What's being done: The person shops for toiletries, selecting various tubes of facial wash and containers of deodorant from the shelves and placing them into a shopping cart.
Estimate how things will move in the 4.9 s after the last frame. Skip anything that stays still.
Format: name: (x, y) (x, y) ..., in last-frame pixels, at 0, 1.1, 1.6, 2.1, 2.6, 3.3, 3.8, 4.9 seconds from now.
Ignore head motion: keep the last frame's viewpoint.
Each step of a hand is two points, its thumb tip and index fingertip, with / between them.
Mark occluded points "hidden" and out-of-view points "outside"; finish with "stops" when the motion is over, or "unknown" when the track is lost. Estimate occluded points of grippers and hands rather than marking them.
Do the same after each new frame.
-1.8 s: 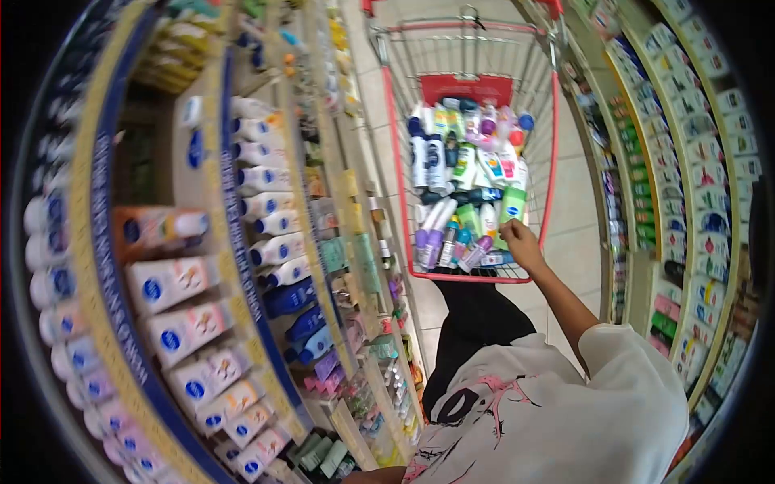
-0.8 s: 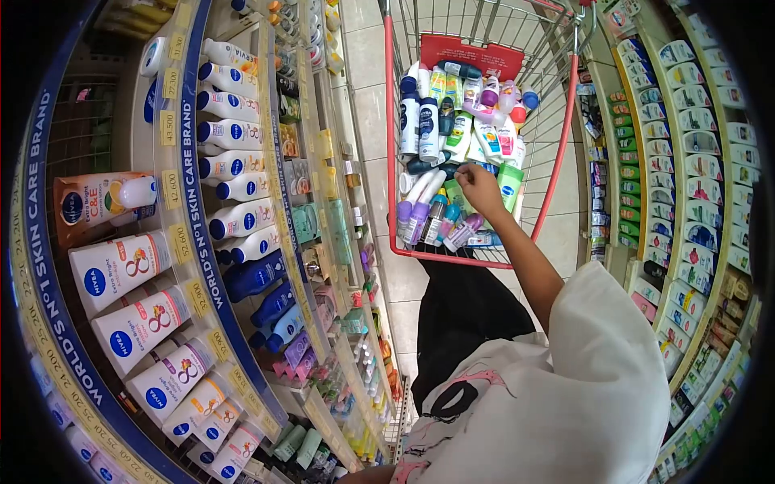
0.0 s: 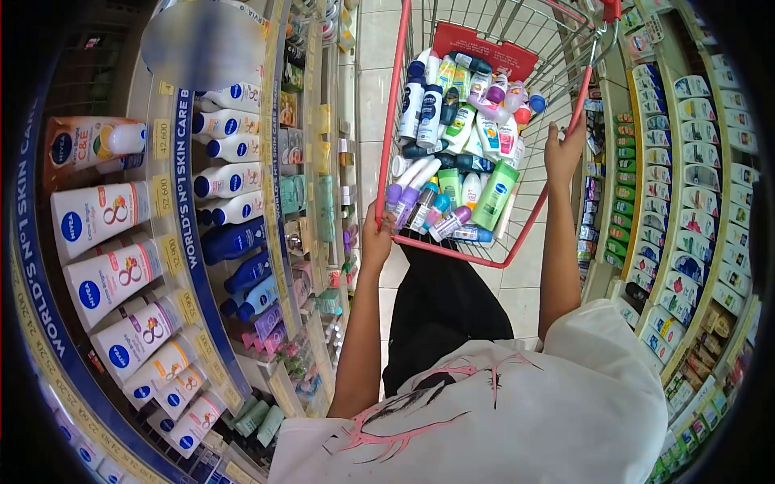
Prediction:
red-rimmed shopping cart: (478, 133) (465, 126) (470, 108) (475, 102) (475, 102) (478, 71) (480, 69) (481, 79)
left hand: (389, 224)/(384, 197) (380, 228)/(372, 207) (386, 231)/(374, 213) (460, 231)/(439, 219) (471, 212)/(456, 203) (474, 198)/(458, 179) (453, 213)/(428, 202) (452, 219)/(423, 219)
right hand: (555, 122)/(581, 113) (509, 147)/(512, 134) (502, 163)/(510, 159) (500, 182)/(496, 177) (549, 110)/(548, 106) (548, 96)/(554, 95) (538, 93)/(545, 87) (542, 85)/(545, 77)

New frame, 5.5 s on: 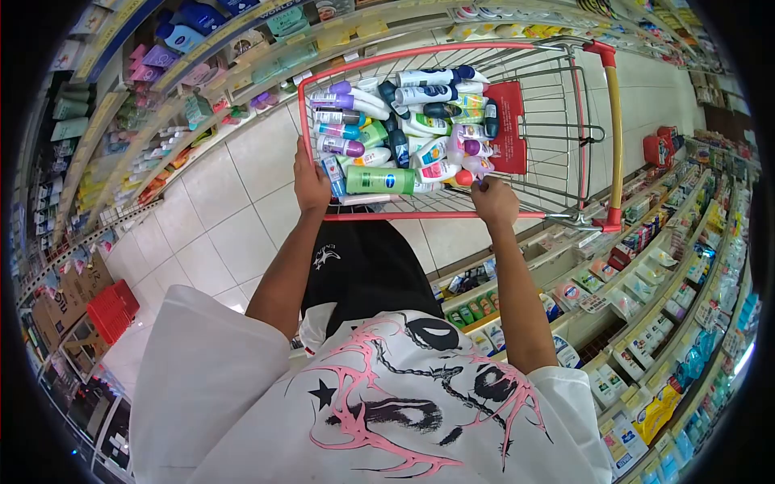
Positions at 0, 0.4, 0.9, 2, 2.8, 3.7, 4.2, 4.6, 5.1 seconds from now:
red-rimmed shopping cart: (451, 133) (454, 127) (453, 117) (445, 101) stops
white facial wash tube with blue cap: hidden hidden hidden hidden (271, 101) (110, 201) (91, 216) hidden hidden
left hand: (314, 166)/(299, 137) (315, 164)/(301, 135) (318, 160)/(305, 132) (327, 157)/(312, 135) (259, 165)/(280, 133) (113, 237)/(117, 197) (97, 234)/(102, 216) (83, 225)/(86, 193) (112, 242)/(118, 222)
right hand: (476, 186)/(483, 190) (482, 176)/(487, 187) (486, 167)/(490, 175) (466, 51)/(459, 61) (266, 133)/(276, 108) (117, 180)/(124, 174) (93, 207)/(96, 197) unknown

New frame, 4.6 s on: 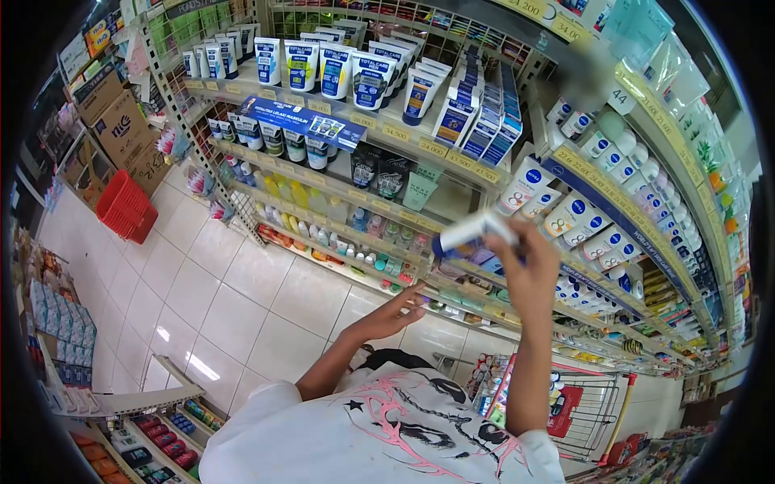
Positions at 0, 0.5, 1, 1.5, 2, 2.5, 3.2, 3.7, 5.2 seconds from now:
red-rimmed shopping cart: (569, 411) (569, 411) (569, 411) (569, 411) (569, 411) (569, 411) (567, 415) (585, 402) (600, 402)
white facial wash tube with blue cap: (472, 236) (409, 87) (409, 102) (411, 102) (459, 108) hidden hidden hidden hidden
left hand: (424, 314)/(423, 285) (383, 330)/(377, 312) (374, 326)/(367, 310) (373, 329)/(365, 313) (385, 327)/(382, 312) (455, 353)/(455, 338) (506, 381)/(504, 379) (525, 381)/(523, 375) (577, 394)/(571, 385)
right hand: (489, 239)/(499, 228) (420, 71)/(430, 63) (416, 95)/(426, 85) (417, 95)/(425, 86) (450, 226)/(459, 225) (516, 480)/(508, 477) (524, 480)/outside (536, 455)/(535, 459) (575, 436)/(574, 438)

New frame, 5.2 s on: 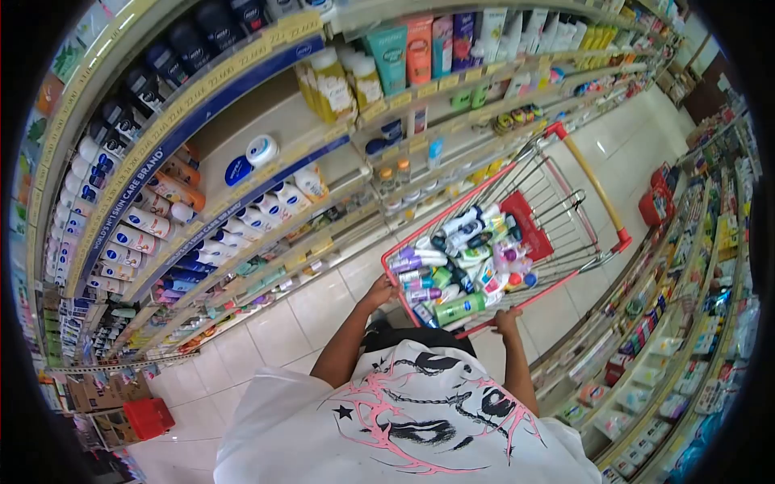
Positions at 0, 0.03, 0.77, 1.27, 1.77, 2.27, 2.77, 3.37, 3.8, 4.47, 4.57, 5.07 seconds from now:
red-rimmed shopping cart: (494, 244) (494, 243) (511, 229) stops
green Vaseline lotion bottle: (460, 310) (460, 310) (460, 310) (466, 298) (468, 273) (474, 270) (498, 254) (489, 272) (525, 255) stops
purple Marina roll-on deodorant: (423, 294) (423, 294) (423, 294) (423, 294) (423, 294) (423, 294) (423, 294) (423, 294) (423, 294) (472, 289) stops
left hand: (404, 287)/(397, 276) (406, 287)/(399, 275) (423, 304)/(410, 300) (411, 373)/(406, 371) (408, 360)/(408, 359) (419, 348)/(415, 350) (415, 342)/(412, 343) (403, 339)/(402, 340) (376, 350)/(378, 351) (342, 345)/(341, 348) (341, 342)/(340, 346) (354, 359)/(352, 358)
right hand: (497, 310)/(509, 306) (497, 309)/(507, 306) (506, 272)/(507, 268) (490, 303)/(487, 282) (490, 276)/(488, 278) (496, 276)/(497, 271) (510, 251)/(511, 243) (502, 257)/(504, 257) (472, 276)/(478, 264) (468, 295)/(485, 295) stops

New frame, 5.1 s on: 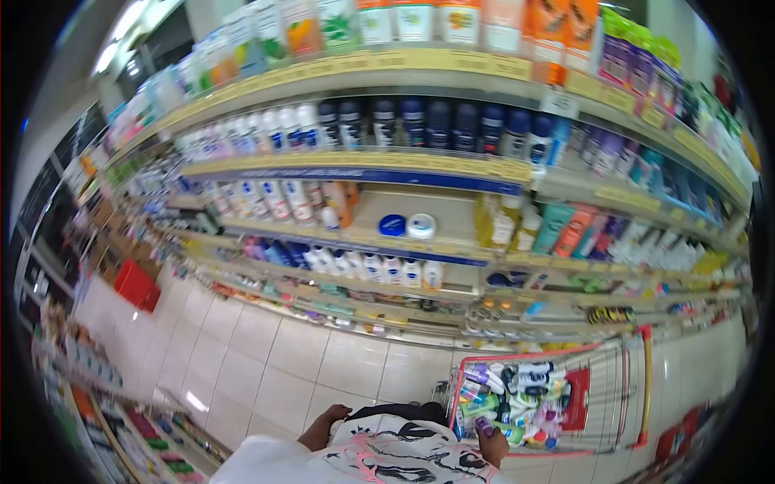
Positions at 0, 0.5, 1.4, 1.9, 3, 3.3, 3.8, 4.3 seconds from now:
purple Marina roll-on deodorant: (486, 428) (513, 419) (536, 328) (573, 279) (646, 163) (644, 170) stops
left hand: (352, 414)/(351, 412) (353, 409)/(351, 409) (523, 345)/(533, 316) (567, 302)/(564, 268) (551, 311)/(560, 290) (543, 311)/(550, 294) unknown
right hand: (478, 430)/(492, 436) (505, 418)/(509, 429) (561, 322)/(548, 320) (587, 282)/(592, 258) (648, 169)/(660, 158) (646, 169)/(656, 162) (637, 180)/(655, 177) (634, 176)/(647, 175)

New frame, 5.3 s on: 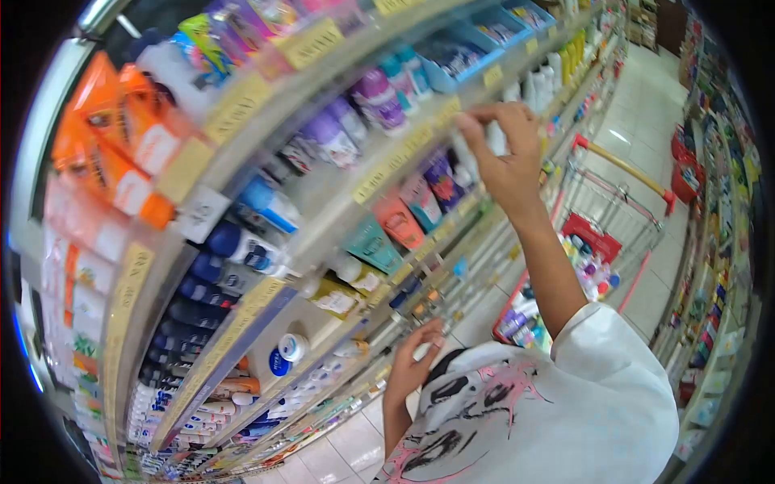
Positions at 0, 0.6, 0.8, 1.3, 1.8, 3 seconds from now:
gray-capped roll-on deodorant: hidden (523, 331) (527, 320) (437, 303) (368, 299) (295, 178)
left hand: (440, 344)/(438, 323) (448, 360)/(447, 347) (448, 351)/(446, 337) (458, 335)/(457, 311) (401, 326)/(378, 303) (430, 348)/(422, 321)
right hand: (459, 125)/(471, 118) (520, 328)/(539, 323) (519, 322)/(533, 313) (446, 318)/(425, 261) (366, 305)/(350, 253) (287, 168)/(281, 136)

